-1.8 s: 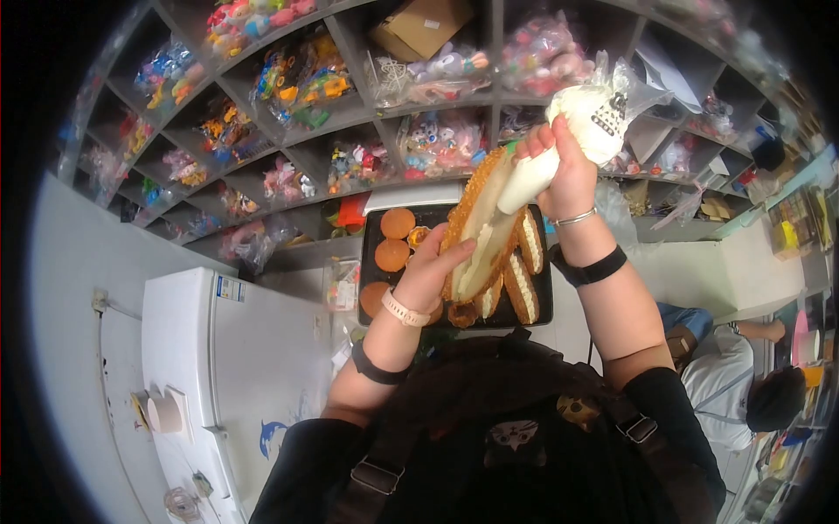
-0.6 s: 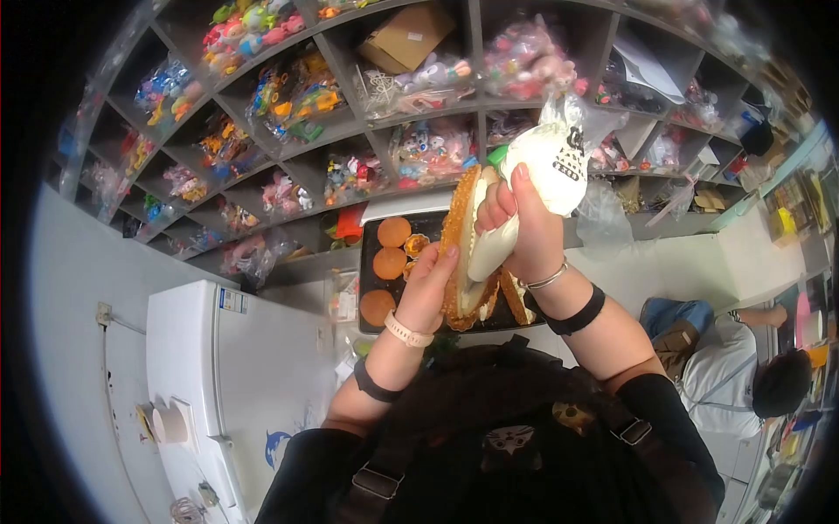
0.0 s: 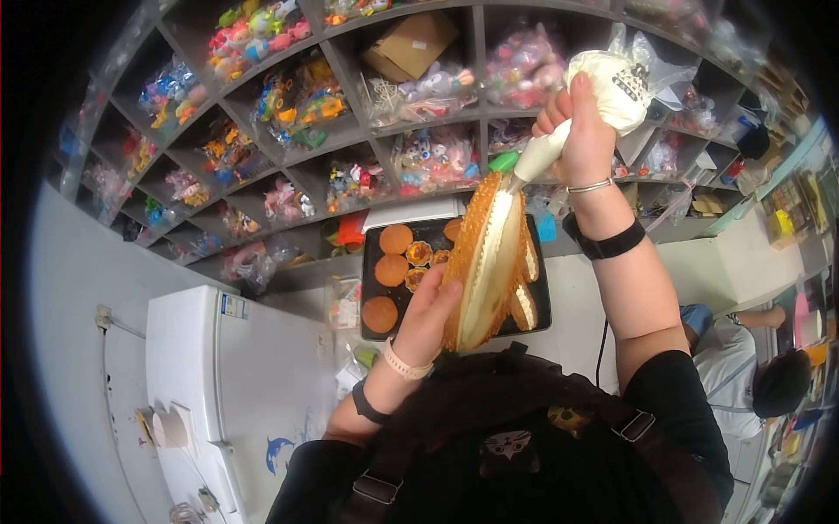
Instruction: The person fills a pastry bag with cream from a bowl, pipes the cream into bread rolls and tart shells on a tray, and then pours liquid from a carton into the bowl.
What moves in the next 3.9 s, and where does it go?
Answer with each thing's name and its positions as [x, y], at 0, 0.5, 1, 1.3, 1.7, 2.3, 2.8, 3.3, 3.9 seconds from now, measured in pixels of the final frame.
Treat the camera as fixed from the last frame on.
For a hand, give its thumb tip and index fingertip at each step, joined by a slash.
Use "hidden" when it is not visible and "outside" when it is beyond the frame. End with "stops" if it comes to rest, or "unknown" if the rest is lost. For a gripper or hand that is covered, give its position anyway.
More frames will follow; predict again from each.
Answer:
piping bag of white cream: [593, 105] [576, 174] [548, 202] [547, 203] [549, 182] [619, 170] [625, 181] [648, 195] [655, 218]
long split seeded bread roll: [488, 259] [474, 244] [481, 250] [490, 252] [479, 257] [501, 273] [498, 270] [501, 269] [495, 264]
left hand: [457, 282]/[466, 262] [451, 277]/[453, 253] [464, 220]/[466, 199] [454, 214]/[480, 206] [457, 222]/[479, 212] [492, 248]/[490, 215] [489, 245]/[486, 212] [481, 237]/[487, 206] [455, 223]/[481, 205]
right hand: [582, 72]/[573, 117] [523, 191]/[521, 176] [498, 247]/[506, 218] [509, 233]/[506, 224] [499, 233]/[505, 189] [617, 152]/[562, 168] [626, 167]/[565, 186] [645, 181]/[582, 204] [652, 195]/[589, 231]

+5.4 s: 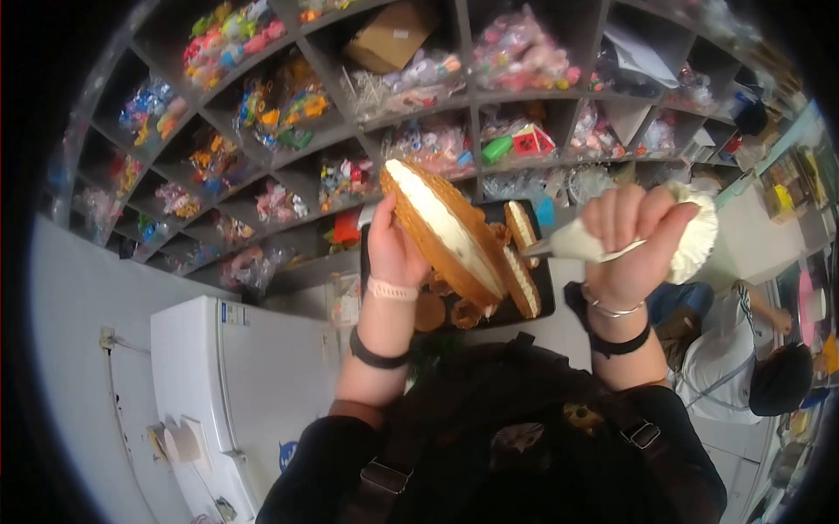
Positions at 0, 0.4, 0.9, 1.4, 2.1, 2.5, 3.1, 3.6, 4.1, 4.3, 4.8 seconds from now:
piping bag of white cream: [655, 236] [633, 293] [584, 293] [499, 268] [501, 277] [623, 273] [675, 313] [652, 291] [640, 228] [648, 248] [669, 270]
long split seeded bread roll: [443, 233] [420, 288] [432, 269] [413, 263] [413, 263] [429, 271] [436, 268] [439, 254] [468, 201] [479, 208] [485, 205]
left hand: [391, 196]/[420, 181] [399, 260]/[411, 260] [435, 243]/[434, 241] [507, 262]/[515, 253] [492, 237]/[505, 245] [418, 237]/[429, 243] [434, 263]/[433, 269] [438, 256]/[439, 255] [477, 211]/[460, 192] [484, 213]/[468, 192] [491, 218]/[473, 190]
right hand: [689, 204]/[641, 236] [593, 284]/[586, 312] [523, 316]/[531, 316] [487, 311]/[493, 268] [491, 314]/[493, 274] [614, 284]/[606, 252] [684, 307]/[677, 315] [668, 280]/[650, 288] [623, 203]/[592, 218] [624, 218]/[589, 231] [661, 245]/[617, 260]

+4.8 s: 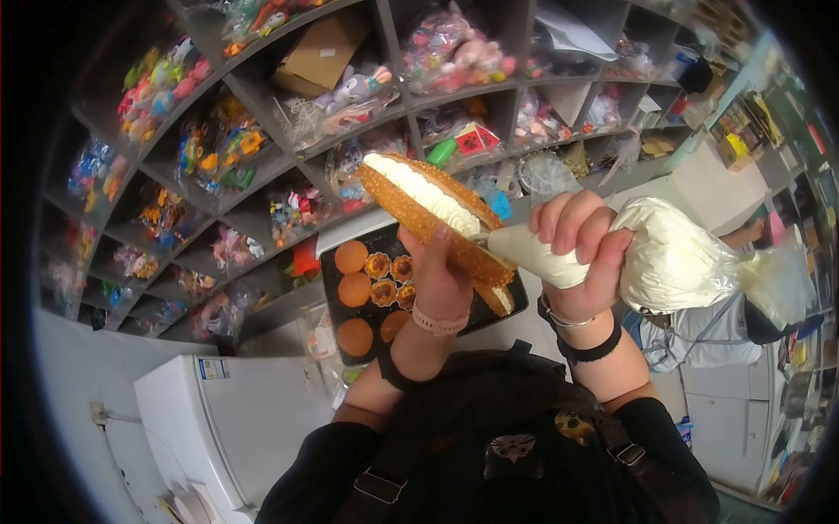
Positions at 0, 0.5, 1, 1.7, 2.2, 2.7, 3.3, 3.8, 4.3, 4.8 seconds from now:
piping bag of white cream: [642, 254] [671, 258] [676, 268] [643, 318] [620, 345] [504, 297] [571, 299] [615, 312] [579, 320] [583, 327]
long split seeded bread roll: [435, 217] [432, 216] [429, 216] [385, 293] [405, 280] stops
left hand: [445, 230]/[421, 204] [426, 230]/[415, 197] [399, 221]/[413, 188] [366, 282]/[383, 279] [391, 276]/[393, 279] [506, 318]/[513, 280] [566, 335]/[547, 285] [366, 329]/[345, 317] [365, 317]/[350, 312] [360, 290]/[337, 288]
right hand: [631, 231]/[585, 254] [662, 233]/[609, 263] [673, 240]/[624, 269] [643, 297]/[624, 316] [616, 325]/[600, 343] [499, 316]/[493, 305] [536, 317]/[530, 302] [580, 318]/[584, 310] [551, 324]/[557, 317] [554, 330]/[561, 320]

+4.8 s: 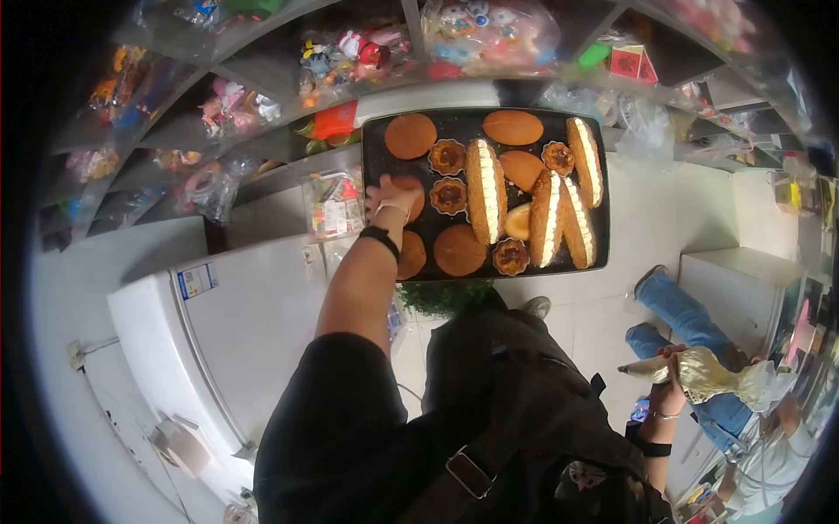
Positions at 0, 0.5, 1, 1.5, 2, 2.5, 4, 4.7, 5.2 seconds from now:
piping bag of white cream: [695, 373] [697, 363] [693, 362] [696, 379] [703, 369] [703, 367] [705, 372] [715, 271] [653, 220]
long split seeded bread roll: [485, 190] [485, 190] [485, 190] [485, 190] [485, 190] [485, 190] [530, 201] [624, 224] [615, 216]
round brown bun: [410, 135] [415, 132] [386, 156] stops
egg tart in fluted tin: [447, 156] [447, 156] [447, 156] [439, 142] [424, 126] stops
egg tart in fluted tin: [448, 196] [448, 196] [448, 196] [448, 196] [450, 194] [439, 156] stops
left hand: [420, 189]/[384, 177] [436, 142]/[419, 112] [430, 156]/[424, 122] [442, 157]/[444, 125] [461, 189]/[449, 161] [442, 170]/[443, 140] [514, 182]/[521, 174] [612, 210]/[616, 199] [617, 197]/[606, 187]
right hand: [668, 357]/[678, 350] [665, 347]/[676, 342] [667, 346]/[679, 341] [671, 360]/[684, 357] [680, 349]/[691, 347] [676, 349]/[689, 346] [680, 354]/[691, 349] [703, 295]/[685, 241] [647, 239]/[629, 205]

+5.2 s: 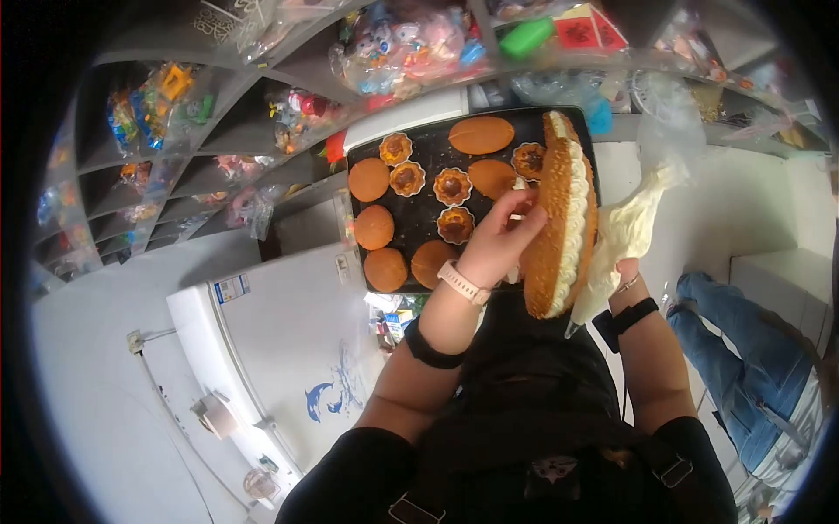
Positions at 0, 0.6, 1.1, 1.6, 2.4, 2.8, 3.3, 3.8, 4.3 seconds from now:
piping bag of white cream: [627, 229] [626, 242] [638, 260] [650, 262] [670, 285] [675, 292] stops
long split seeded bread roll: [561, 229] [573, 229] [583, 241] [592, 245] [624, 258] [627, 263] stops
egg tart in fluted tin: [452, 186] [456, 183] [413, 215] stops
egg tart in fluted tin: [456, 224] [456, 224] [456, 224] [453, 213] [430, 140] stops
oval golden cake: [490, 234] [490, 234] [490, 234] [490, 234] [490, 234] [490, 233] [493, 233] [479, 215] [445, 192]
left hand: [532, 212]/[532, 198] [466, 198]/[449, 165] [438, 213]/[407, 192] [464, 225]/[448, 189] [494, 195]/[497, 200] [490, 232]/[493, 215] [494, 236]/[489, 225] [477, 217]/[464, 204] [438, 193]/[422, 182]
right hand: [612, 255]/[598, 212] [608, 272]/[602, 218] [618, 295]/[613, 232] [623, 299]/[620, 239] [646, 301]/[651, 253] [653, 302]/[654, 258] [669, 295]/[658, 256] [669, 302]/[657, 252] [663, 311]/[660, 258]

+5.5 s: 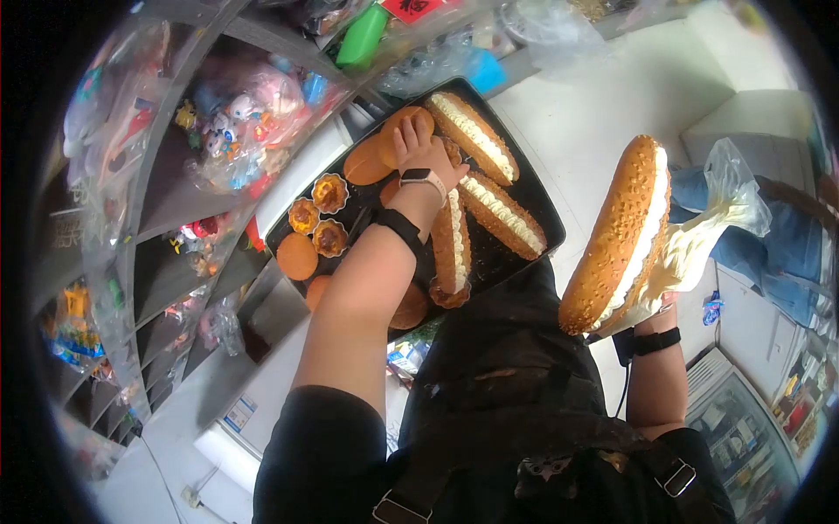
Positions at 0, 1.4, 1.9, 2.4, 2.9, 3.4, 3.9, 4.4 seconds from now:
egg tart in fluted tin: [446, 153] [413, 185] [360, 215] [353, 222] stops
egg tart in fluted tin: [448, 292] [448, 292] [448, 292] [448, 292] [448, 292] [450, 296] [429, 295] [372, 257]
left hand: [462, 164]/[435, 139] [435, 192]/[404, 180] [380, 226]/[346, 201] [380, 257]/[342, 240] [458, 314]/[427, 263] [457, 311]/[436, 276] [433, 315]/[417, 282] [426, 241]/[383, 226]

